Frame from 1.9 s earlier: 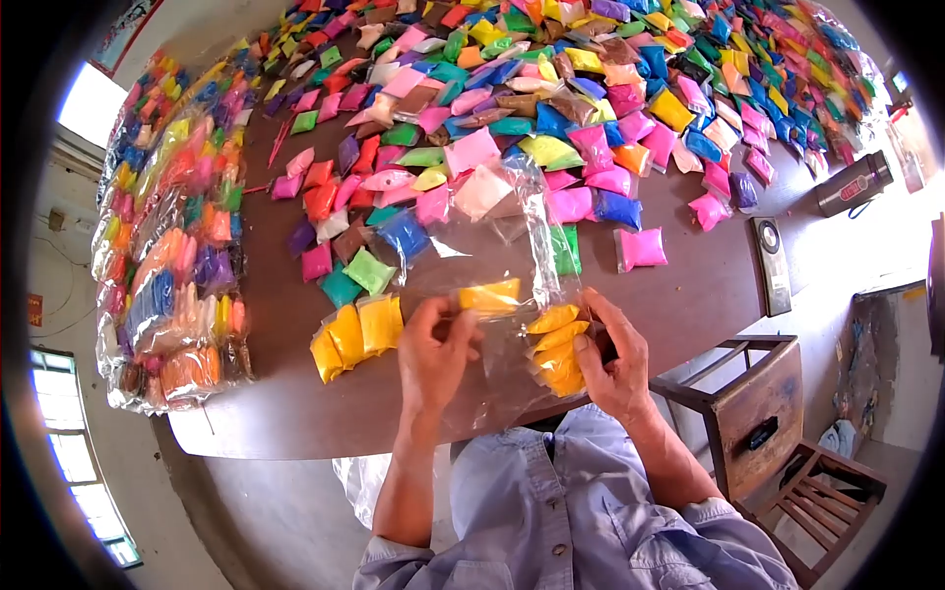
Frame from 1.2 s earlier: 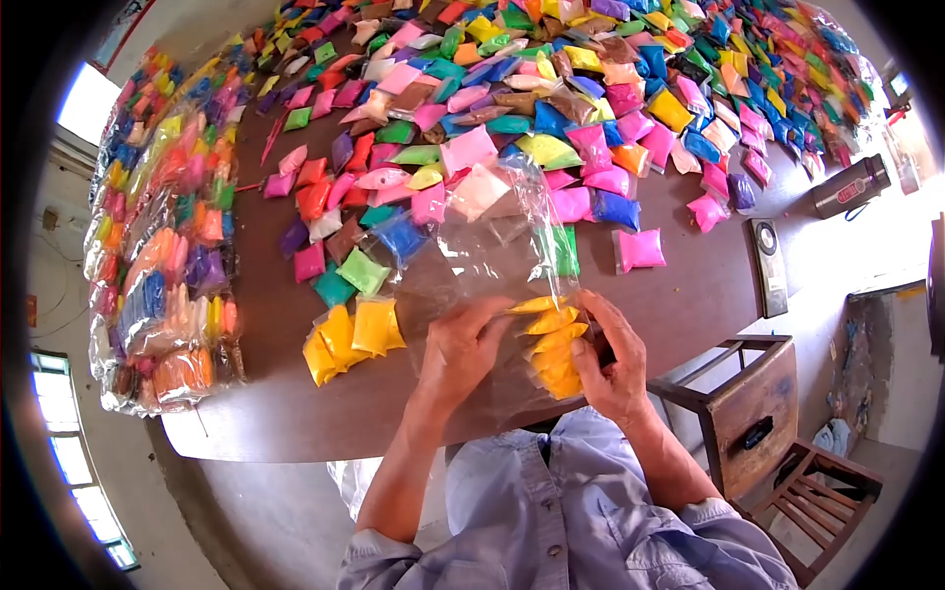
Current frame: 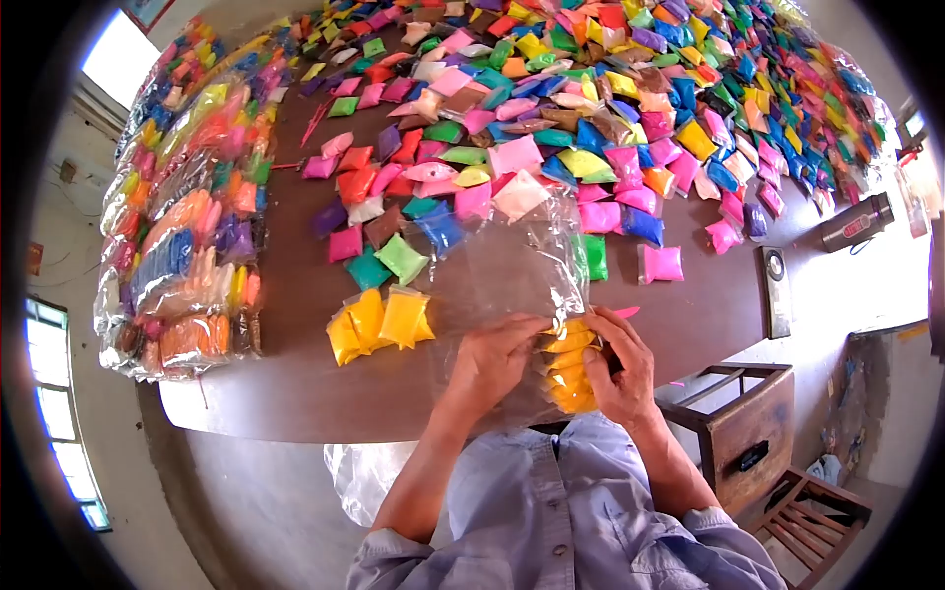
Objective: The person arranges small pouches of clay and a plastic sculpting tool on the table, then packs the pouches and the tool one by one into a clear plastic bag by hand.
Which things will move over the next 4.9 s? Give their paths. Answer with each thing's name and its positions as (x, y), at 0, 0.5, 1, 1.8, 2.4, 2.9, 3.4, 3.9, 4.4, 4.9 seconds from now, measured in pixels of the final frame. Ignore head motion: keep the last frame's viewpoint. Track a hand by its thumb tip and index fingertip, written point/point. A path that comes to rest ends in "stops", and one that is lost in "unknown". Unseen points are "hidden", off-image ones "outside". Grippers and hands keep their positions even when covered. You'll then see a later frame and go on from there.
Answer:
yellow clay pouch: (402, 317) (400, 313) (445, 318) (551, 319) (560, 314) (556, 314) (555, 314) (555, 319) (563, 323) (562, 322)
yellow clay pouch: (419, 323) (419, 323) (419, 323) (419, 323) (419, 323) (410, 315) (484, 301) (544, 302) (566, 300) (562, 305)
left hand: (529, 340)/(542, 318) (389, 318)/(376, 294) (442, 325)/(435, 310) (517, 320)/(526, 301) (506, 324)/(510, 302) (405, 318)/(399, 287) (480, 312)/(464, 297) (524, 317)/(526, 294) (532, 314)/(544, 293) (522, 321)/(529, 294)
right hand: (594, 354)/(591, 321) (593, 353)/(590, 320) (593, 354)/(591, 321) (590, 353)/(594, 309) (590, 353)/(592, 311) (592, 353)/(593, 311) (591, 353)/(592, 311) (589, 353)/(592, 311) (591, 347)/(603, 291) (580, 339)/(590, 290)

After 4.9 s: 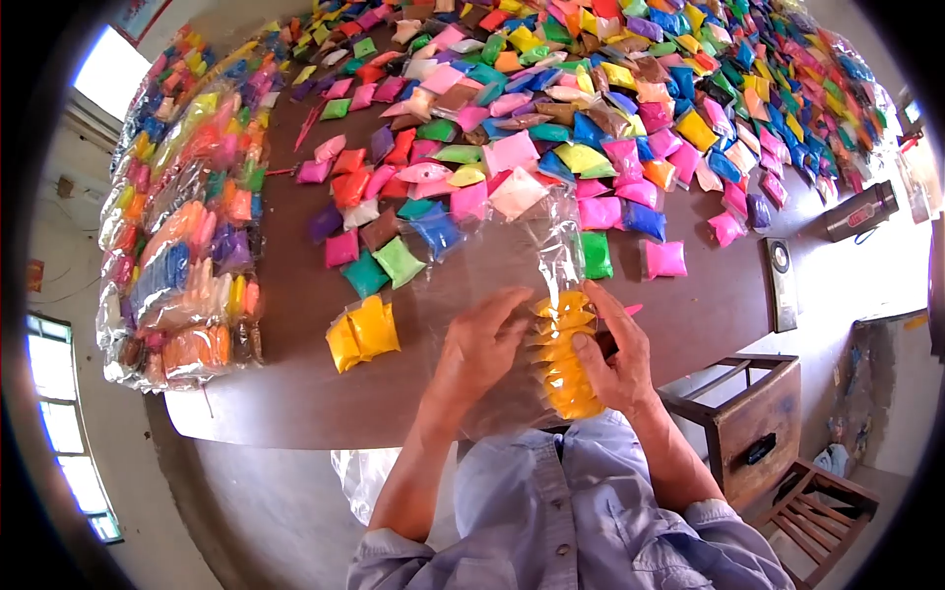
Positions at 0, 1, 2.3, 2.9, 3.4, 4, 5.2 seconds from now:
yellow clay pouch: (372, 326) (432, 322) (550, 288) (555, 287) stops
yellow clay pouch: hidden hidden (380, 328) (380, 328) (381, 327) (423, 318) (552, 274)
left hand: (522, 323)/(528, 296) (424, 327)/(416, 308) (524, 299)/(525, 284) (519, 298)/(527, 279) (380, 331)/(374, 309) (412, 327)/(400, 310) (518, 288)/(525, 266)
right hand: (582, 341)/(592, 289) (585, 339)/(591, 289) (577, 340)/(593, 281) (579, 339)/(592, 281) (582, 338)/(592, 283) (582, 337)/(593, 283) (575, 318)/(588, 262)

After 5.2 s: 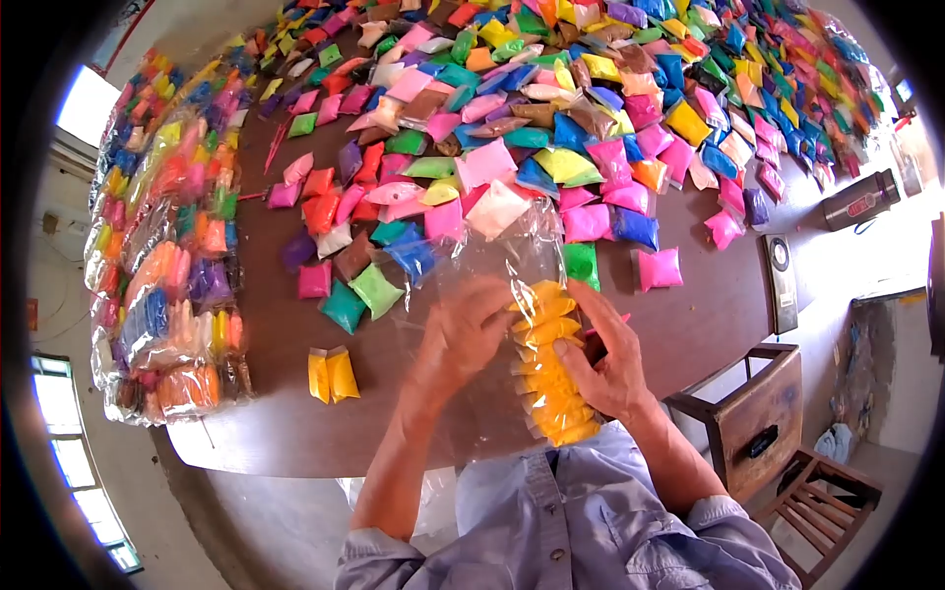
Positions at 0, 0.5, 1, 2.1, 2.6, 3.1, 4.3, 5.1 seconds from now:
clear plastic bag: (495, 332) (480, 349) (470, 360) (472, 358) (485, 353) (483, 347) (481, 362) (483, 361)
yellow clay pouch: (546, 366) (534, 383) (535, 381) (533, 379) (533, 385) (531, 380) (531, 391) (531, 391)
yellow clay pouch: (546, 350) (532, 369) (531, 367) (529, 364) (529, 370) (529, 366) (528, 377) (528, 377)
yellow clay pouch: (546, 332) (529, 352) (529, 350) (528, 348) (526, 352) (527, 348) (527, 362) (527, 362)
yellow clay pouch: (545, 313) (525, 333) (523, 332) (523, 331) (523, 333) (523, 331) (525, 343) (525, 343)
yellow clay pouch: (537, 296) (520, 314) (517, 315) (518, 316) (517, 318) (518, 315) (520, 328) (520, 326)
yellow clay pouch: (319, 375) (319, 375) hidden (323, 379) (491, 302) (517, 294) (519, 309) (518, 308)
yellow clay pouch: (341, 375) (341, 375) (341, 375) (341, 375) (341, 375) (341, 375) (346, 383) (418, 348)
left hand: (502, 313)/(508, 290) (493, 332)/(495, 307) (354, 361)/(341, 345) (326, 384)/(311, 368) (470, 319)/(465, 304) (481, 310)/(489, 287) (334, 381)/(321, 360) (401, 355)/(393, 339)
right hand: (563, 344)/(575, 284) (547, 363)/(552, 295) (545, 361)/(551, 302) (548, 360)/(552, 301) (548, 359)/(555, 299) stops

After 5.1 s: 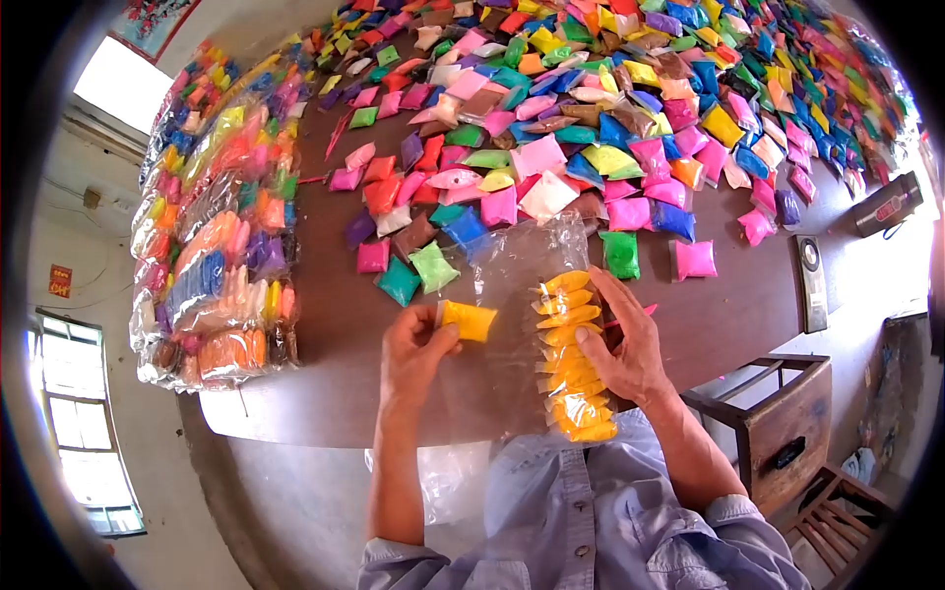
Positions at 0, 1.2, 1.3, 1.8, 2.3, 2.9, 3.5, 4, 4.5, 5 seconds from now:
clear plastic bag: (529, 332) (526, 315) (524, 314) (535, 313) (545, 329) (470, 351) (456, 351) (458, 339) (456, 340) (443, 339)
yellow clay pouch: (571, 363) (570, 360) (571, 360) (571, 359) (572, 362) (496, 393) (448, 394) (448, 383) stops
yellow clay pouch: (570, 350) (569, 346) (570, 346) (571, 345) (572, 348) (504, 380) (460, 390) (460, 380) stops
yellow clay pouch: (570, 335) (570, 330) (569, 330) (572, 329) (572, 333) (514, 369) (472, 382) (474, 375) stops
yellow clay pouch: (569, 317) (569, 312) (569, 312) (571, 312) (573, 316) (523, 354) (486, 376) (488, 368) stops
yellow clay pouch: (565, 301) (567, 298) (567, 298) (571, 296) (572, 300) (531, 340) (498, 366) (500, 360) (501, 359) (492, 363)
yellow clay pouch: (564, 283) (565, 281) (564, 280) (571, 279) (571, 283) (541, 326) (512, 358) (513, 353) (514, 352) (504, 356)
yellow clay pouch: (468, 320) (543, 269) (553, 267) (571, 262) (570, 266) (549, 310) (524, 348) (526, 345) (525, 345) (512, 350)
pink plastic sculpting tool: (645, 313) (645, 313) (645, 313) (645, 313) (645, 313) (645, 313) (645, 313) (605, 358) (593, 372) (555, 374)
left hand: (451, 325)/(445, 312) (520, 287)/(517, 274) (525, 288)/(522, 274) (536, 277)/(542, 259) (484, 335)/(481, 312) (417, 398)/(400, 376) (423, 431)/(387, 412) (416, 407)/(381, 387) (398, 417)/(365, 403) (383, 396)/(371, 383)
right hand: (587, 333)/(597, 271) (585, 332)/(595, 269) (586, 332)/(594, 269) (587, 332)/(599, 262) (588, 331)/(598, 270) (566, 375)/(579, 327) (555, 399)/(551, 394) (626, 363)/(625, 360) (574, 359)/(562, 347) (443, 295)/(434, 283)

